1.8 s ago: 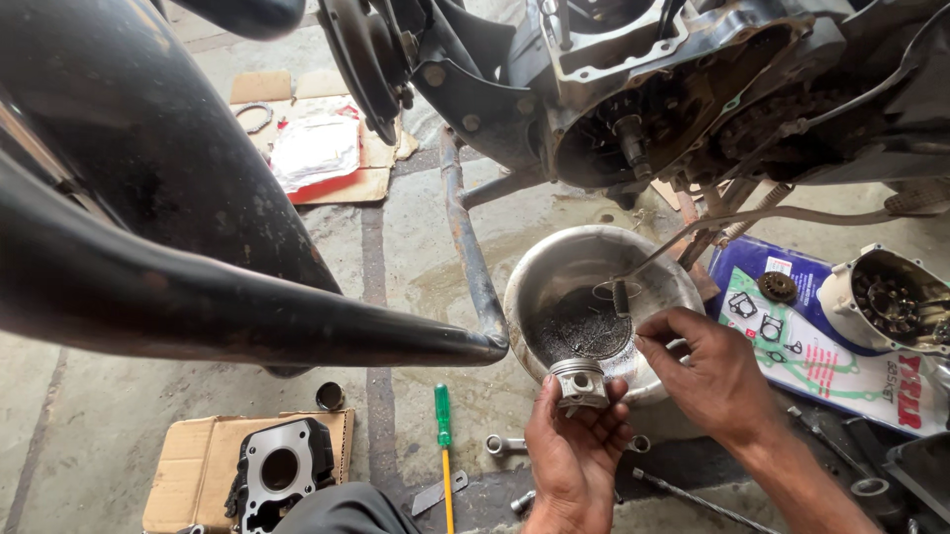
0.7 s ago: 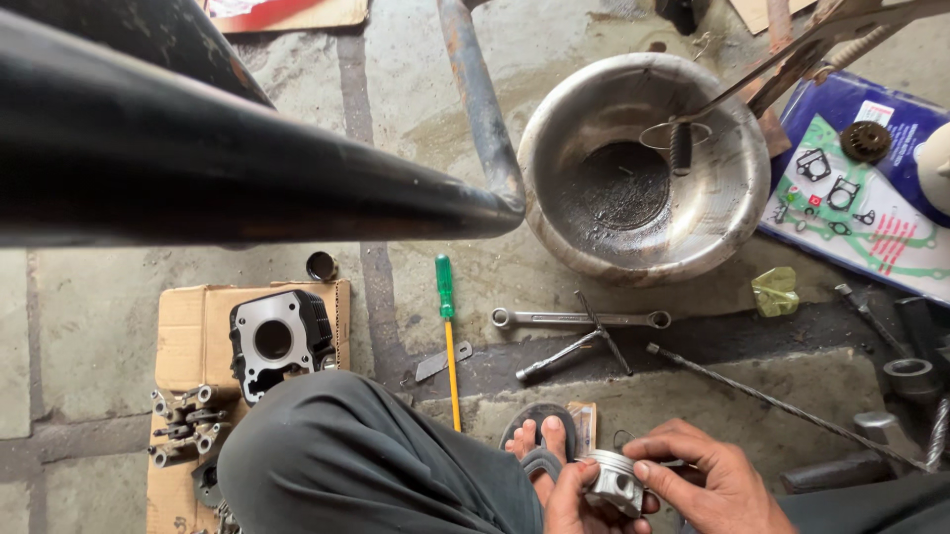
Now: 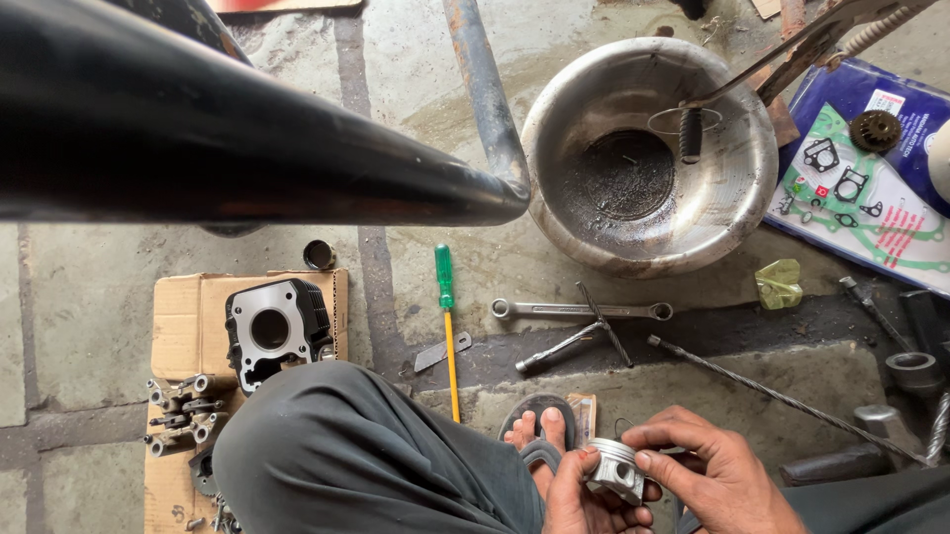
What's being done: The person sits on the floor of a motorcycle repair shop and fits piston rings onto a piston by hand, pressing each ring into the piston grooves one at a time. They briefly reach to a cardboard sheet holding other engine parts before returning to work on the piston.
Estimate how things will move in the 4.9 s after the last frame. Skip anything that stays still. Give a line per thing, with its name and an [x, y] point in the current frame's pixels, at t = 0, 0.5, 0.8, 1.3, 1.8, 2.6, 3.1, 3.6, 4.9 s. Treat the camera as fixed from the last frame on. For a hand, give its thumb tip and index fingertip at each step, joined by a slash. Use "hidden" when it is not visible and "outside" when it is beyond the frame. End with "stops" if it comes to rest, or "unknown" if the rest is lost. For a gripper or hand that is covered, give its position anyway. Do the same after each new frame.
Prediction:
silver piston: [615, 469] [618, 464] [620, 463] [622, 457] [624, 463] [617, 456] [613, 447] [632, 439] outside
thin piston ring: [663, 451] [666, 444] [668, 443] hidden hidden hidden hidden [683, 420] outside
left hand: [587, 449]/[633, 458] [587, 445]/[619, 447] [590, 443]/[623, 446] [597, 447]/[617, 431] [594, 448]/[614, 443] [595, 450]/[595, 435] [612, 451]/[589, 424] [653, 458]/[588, 399] outside
right hand: [646, 461]/[632, 442] [646, 451]/[633, 437] [645, 447]/[634, 434] [654, 454]/[640, 432] [653, 460]/[639, 439] [642, 464]/[623, 438] [652, 464]/[636, 427] [661, 521]/[696, 427] outside

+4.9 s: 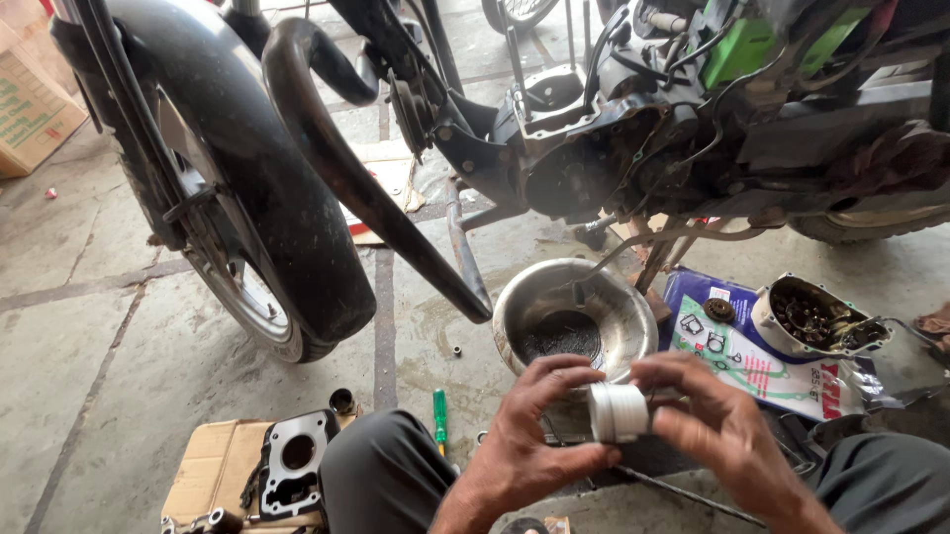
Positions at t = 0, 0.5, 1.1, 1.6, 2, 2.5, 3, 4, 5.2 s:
silver piston: [617, 412] [601, 316] [607, 311] [644, 356] [627, 332] [642, 353] [626, 333] [622, 324] [613, 312]
thin piston ring: [659, 398] [641, 288] [635, 320] [646, 327] [656, 333] [661, 330] [666, 326] [650, 320] [642, 309]
left hand: [618, 462]/[605, 379] [612, 341]/[590, 295] [615, 327]/[591, 297] [642, 382]/[639, 328] [630, 355]/[619, 315] [637, 374]/[634, 343] [623, 352]/[620, 324] [631, 343]/[609, 319] [621, 328]/[599, 300]
right hand: [660, 418]/[636, 377] [654, 289]/[650, 266] [647, 329]/[636, 312] [654, 350]/[634, 343] [657, 322]/[644, 323] [654, 343]/[635, 333] [648, 334]/[637, 318] [665, 297]/[657, 290] [648, 307]/[639, 297]

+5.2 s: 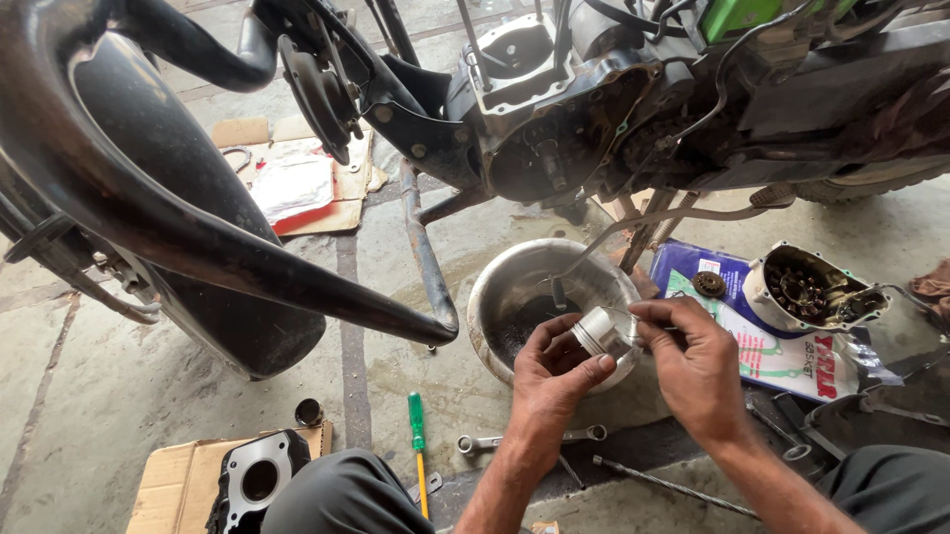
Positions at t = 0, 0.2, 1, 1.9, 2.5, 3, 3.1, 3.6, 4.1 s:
silver piston: [600, 335] [603, 336] [588, 330] stops
thin piston ring: [634, 329] [637, 330] [619, 334] [607, 334] [604, 337] stops
left hand: [610, 360]/[581, 316] [613, 368]/[588, 319] [584, 346]/[573, 322] [590, 349]/[568, 319] [580, 342]/[572, 322] [584, 345]/[569, 321] stops
right hand: [640, 327]/[630, 314] [646, 323]/[639, 311] [619, 336]/[614, 324] [608, 354]/[622, 319] [604, 353]/[632, 308] [603, 355]/[630, 317] [603, 355]/[631, 319] [598, 357]/[615, 318] [604, 357]/[627, 296]

